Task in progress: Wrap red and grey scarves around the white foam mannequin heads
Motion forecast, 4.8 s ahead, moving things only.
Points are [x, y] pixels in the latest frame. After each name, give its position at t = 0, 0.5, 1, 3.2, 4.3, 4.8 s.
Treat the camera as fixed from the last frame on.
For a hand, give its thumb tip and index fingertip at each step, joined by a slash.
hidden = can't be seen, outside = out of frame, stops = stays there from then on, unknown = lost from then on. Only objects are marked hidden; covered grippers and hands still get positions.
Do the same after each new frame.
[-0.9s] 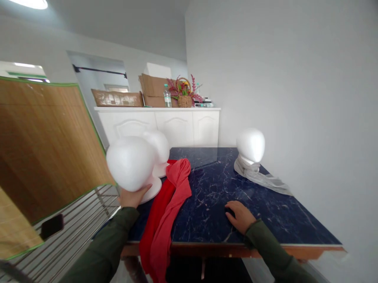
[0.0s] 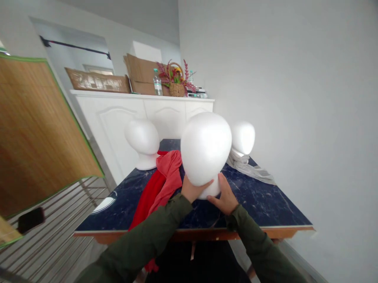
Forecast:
white foam mannequin head: [206, 153] [217, 164] stops
coral pink scarf: [167, 181] [167, 181] [165, 173] [194, 186] [204, 204] [203, 205]
left hand: [210, 181]/[197, 165] [202, 190]/[197, 174] [171, 184]/[169, 181] [198, 191]/[204, 187] [215, 197]/[220, 192] [212, 200]/[217, 192]
right hand: [209, 196]/[218, 175] [216, 193]/[221, 177] [215, 200]/[214, 199] unknown

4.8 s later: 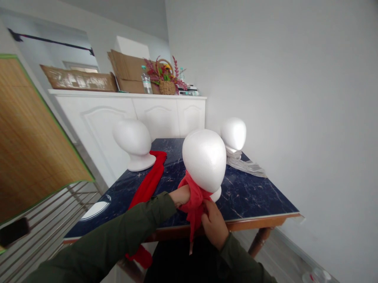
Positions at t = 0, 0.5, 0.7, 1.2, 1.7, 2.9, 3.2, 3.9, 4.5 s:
white foam mannequin head: [204, 163] [204, 163] [204, 163] [204, 163] [204, 163] [221, 157] [252, 150] stops
coral pink scarf: [196, 201] [193, 196] [193, 197] [192, 197] [194, 197] [218, 192] [241, 179] [244, 180] [247, 181]
left hand: [205, 196]/[210, 188] [204, 196]/[210, 192] [202, 201]/[209, 188] [194, 191]/[199, 190] [187, 187]/[192, 182] [227, 196]/[212, 172] [248, 180]/[236, 162] [231, 175]/[229, 169] [158, 194]/[149, 187]
right hand: [205, 214]/[199, 204] [187, 202]/[195, 190] [193, 200]/[195, 205] [203, 200]/[201, 200] [209, 202]/[207, 192] unknown

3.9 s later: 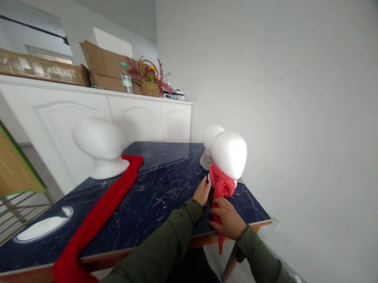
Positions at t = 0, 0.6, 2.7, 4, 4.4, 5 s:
white foam mannequin head: [100, 145] [100, 145] hidden [154, 188] stops
deep red scarf: [103, 210] [105, 195] [197, 197] [199, 210] [183, 210] [176, 230]
left hand: [209, 183]/[208, 177] [122, 208]/[112, 200] unknown
right hand: [213, 222]/[209, 214] [203, 220]/[202, 222] [204, 200]/[202, 207] [205, 201]/[204, 207] [204, 208]/[209, 220] [191, 231]/[192, 244]

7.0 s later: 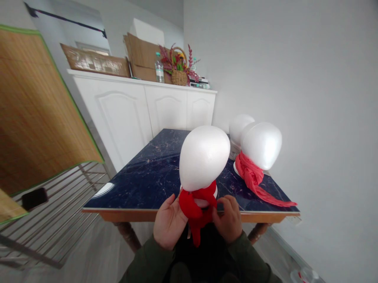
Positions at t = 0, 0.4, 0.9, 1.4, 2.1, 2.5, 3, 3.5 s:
white foam mannequin head: [204, 163] [204, 163] [204, 163] [204, 163] [286, 179] [289, 180] stops
deep red scarf: [197, 208] [197, 208] [193, 209] [197, 209] [265, 221] [261, 213] [257, 210] [257, 210]
left hand: [178, 194]/[189, 184] [180, 195]/[191, 185] [182, 201]/[187, 193] [194, 198]/[191, 180] [274, 230]/[261, 194] [258, 225]/[251, 196] [204, 201]/[205, 191] [191, 199]/[194, 188]
right hand: [216, 211]/[214, 202] [206, 213]/[205, 216] [253, 204]/[250, 199] unknown

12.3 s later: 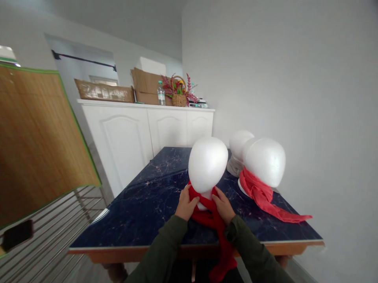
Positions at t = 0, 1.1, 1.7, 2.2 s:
deep red scarf: [209, 215] [203, 214] [203, 219] [193, 216]
left hand: [196, 197]/[192, 184] [178, 203]/[176, 195] [206, 222]/[208, 209] [185, 218]/[190, 216]

